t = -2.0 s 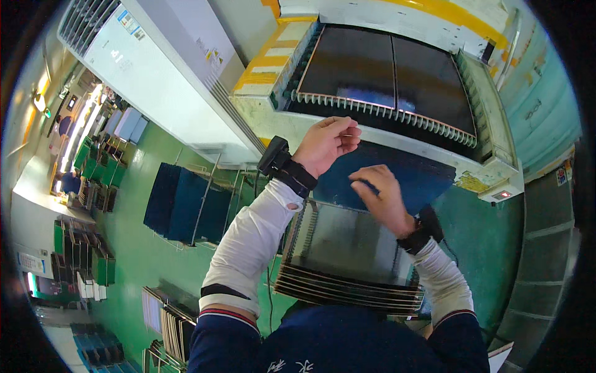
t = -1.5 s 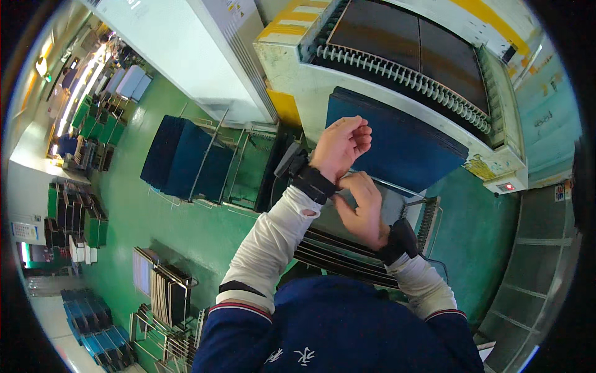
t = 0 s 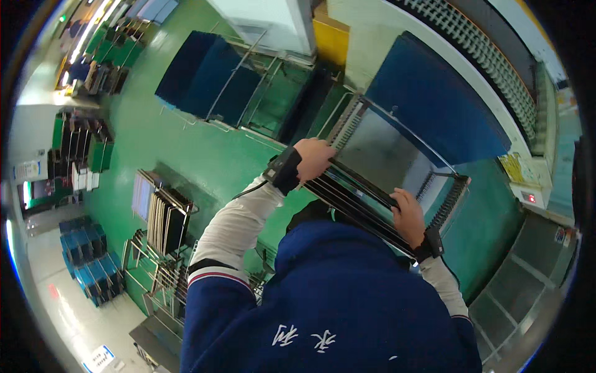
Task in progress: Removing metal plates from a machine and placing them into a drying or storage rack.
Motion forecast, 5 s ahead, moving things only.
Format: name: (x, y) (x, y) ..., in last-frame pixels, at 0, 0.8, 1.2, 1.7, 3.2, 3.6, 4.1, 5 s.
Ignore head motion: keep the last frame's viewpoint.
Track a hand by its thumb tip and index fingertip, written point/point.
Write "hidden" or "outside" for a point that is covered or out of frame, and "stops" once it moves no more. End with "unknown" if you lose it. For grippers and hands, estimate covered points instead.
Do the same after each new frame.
black copper-edged plate: (359, 186) (360, 184) (360, 185) (372, 179) (461, 61) (462, 43) (462, 32) (459, 21)
black copper-edged plate: (363, 182) (365, 178) (365, 179) (376, 173) (473, 100) (494, 106) (505, 100) (503, 89)
left hand: (325, 163)/(326, 158) (317, 170)/(319, 166) (317, 174)/(317, 172) (310, 149)/(304, 144) (359, 81)/(368, 87) (378, 67)/(384, 73) (370, 40)/(377, 46) (374, 20)/(379, 26)
right hand: (395, 209)/(395, 197) (397, 205)/(397, 201) (399, 206)/(397, 201) (411, 214)/(411, 211) (518, 155)/(507, 149) (492, 187)/(483, 180) (505, 158)/(500, 159) (509, 145)/(504, 144)

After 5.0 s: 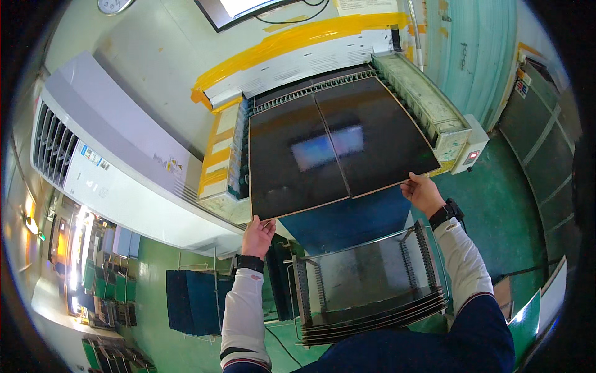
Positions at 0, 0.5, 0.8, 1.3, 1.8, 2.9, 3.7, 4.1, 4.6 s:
black copper-edged plate: (293, 156) (293, 152) (286, 103) stops
black copper-edged plate: (374, 135) (373, 131) (352, 89) stops
black copper-edged plate: hidden hidden hidden (365, 314) (365, 314) (359, 317) (362, 311) (369, 205) (325, 229)
black copper-edged plate: hidden hidden hidden (361, 308) (357, 316) (351, 317) (345, 315) (347, 218) (317, 228)
left hand: (255, 216)/(261, 216) (256, 216)/(265, 215) (263, 236)/(271, 234) (280, 299)/(285, 298) (309, 321)/(307, 318) (319, 330)/(316, 323) (280, 319)/(286, 312) (269, 304)/(277, 298) (294, 312)/(303, 308)
right hand: (413, 172)/(409, 178) (411, 168)/(407, 174) (418, 180)/(411, 186) (391, 287)/(395, 287) (377, 326)/(372, 316) (385, 319)/(383, 317) (390, 319)/(388, 319) (435, 227)/(434, 225) (369, 205)/(364, 206)

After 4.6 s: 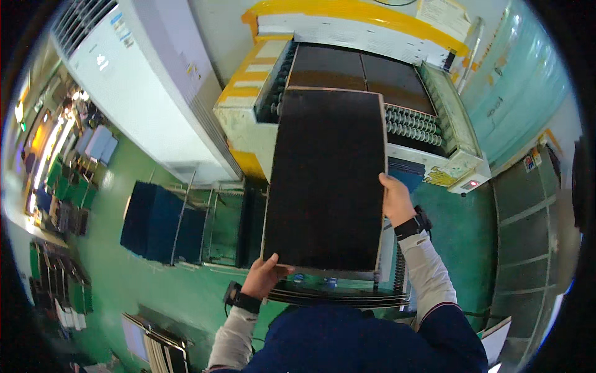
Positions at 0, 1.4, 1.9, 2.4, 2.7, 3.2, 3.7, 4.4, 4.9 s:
black copper-edged plate: (326, 185) (322, 154) (321, 141) (325, 132) (327, 128) (329, 123) (329, 119) (329, 114) (327, 106)
black copper-edged plate: (327, 177) (416, 170) (418, 159) (416, 150) (415, 148) (416, 142) (414, 136) (413, 129) (406, 118)
left hand: (274, 256)/(283, 255) (263, 222)/(269, 221) (264, 203)/(268, 202) (269, 190)/(272, 191) (270, 184)/(273, 188) (274, 177)/(276, 176) (275, 171)/(277, 174) (274, 164)/(281, 163) (273, 170)/(280, 164)
right hand: (383, 175)/(376, 174) (441, 237)/(435, 233) (433, 223)/(430, 227) (430, 212)/(428, 215) (429, 208)/(428, 211) (430, 199)/(427, 200) (429, 192)/(427, 192) (428, 182)/(425, 183) (428, 181)/(422, 182)

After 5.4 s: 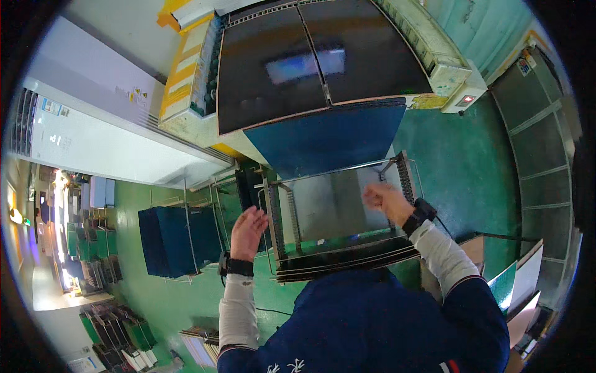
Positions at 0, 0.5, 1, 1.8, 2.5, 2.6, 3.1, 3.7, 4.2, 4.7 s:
black copper-edged plate: (343, 256) (343, 256) (343, 256) (311, 277) (307, 279) (306, 280) (310, 262) (295, 183) (264, 194) (216, 202)
black copper-edged plate: (341, 250) (325, 257) (327, 258) (325, 254) (322, 261) (323, 260) (316, 244) (313, 153) (286, 164) (318, 138)
left hand: (250, 215)/(256, 209) (281, 273)/(275, 261) (282, 265)/(277, 256) (282, 263)/(278, 255) (277, 261)/(277, 255) (270, 259)/(273, 256) (260, 255)/(270, 254) (271, 244)/(283, 239) (276, 256)/(276, 249) (265, 240)/(271, 236)
right hand: (374, 188)/(370, 192) (356, 262)/(357, 245) (355, 267)/(352, 254) (363, 256)/(364, 253) (372, 252)/(372, 251) (373, 252)/(374, 251) (387, 249)/(389, 245) (382, 143)/(382, 151) (349, 141)/(346, 144) (379, 127)/(371, 132)

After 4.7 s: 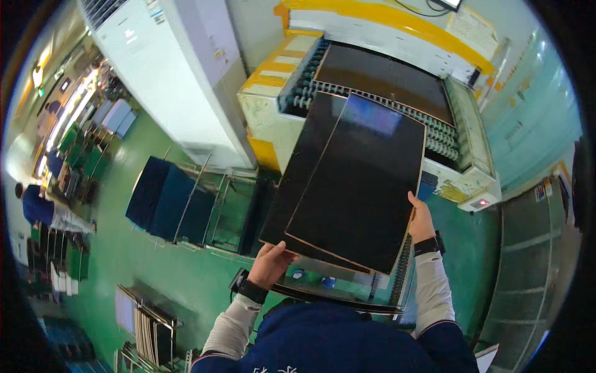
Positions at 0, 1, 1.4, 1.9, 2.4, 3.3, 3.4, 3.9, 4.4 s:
black copper-edged plate: (312, 182) (348, 149) (359, 143) (365, 134) (367, 132) (368, 121) (369, 120) (371, 115) (313, 106)
black copper-edged plate: (363, 182) (429, 181) (437, 171) (439, 165) (439, 160) (437, 150) (436, 148) (435, 144) (403, 117)
left hand: (282, 243)/(288, 242) (280, 206)/(285, 201) (280, 193)/(285, 195) (286, 182)/(290, 181) (289, 179)/(292, 178) (292, 165)/(297, 165) (293, 164)/(298, 164) (295, 158)/(300, 158) (287, 167)/(295, 164)
right hand: (411, 195)/(403, 196) (432, 254)/(426, 253) (437, 236)/(435, 242) (444, 226)/(440, 228) (444, 218)/(440, 220) (445, 204)/(441, 204) (444, 202)/(441, 202) (444, 197)/(441, 200) (422, 210)/(413, 209)

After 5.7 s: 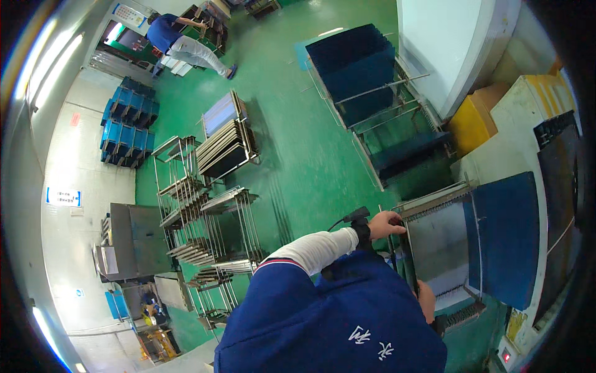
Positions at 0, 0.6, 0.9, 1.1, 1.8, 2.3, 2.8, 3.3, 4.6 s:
black copper-edged plate: (406, 261) (404, 258) (406, 265) (401, 263) (414, 275) (411, 284) (412, 289) (429, 269) (424, 257)
left hand: (403, 231)/(400, 221) (400, 229)/(395, 221) (406, 238)/(404, 229) (396, 231)/(394, 222) (395, 231)/(397, 213) (464, 237)/(479, 218) (471, 234)/(471, 235) (418, 201)/(417, 207) (418, 149)/(417, 158)
right hand: (413, 291)/(418, 283) (413, 299)/(414, 296) (412, 304)/(414, 298) (408, 304)/(408, 300) (429, 322)/(427, 321) (421, 346)/(424, 339) (431, 337)/(432, 332) (451, 325)/(449, 318) (441, 313)/(444, 307)

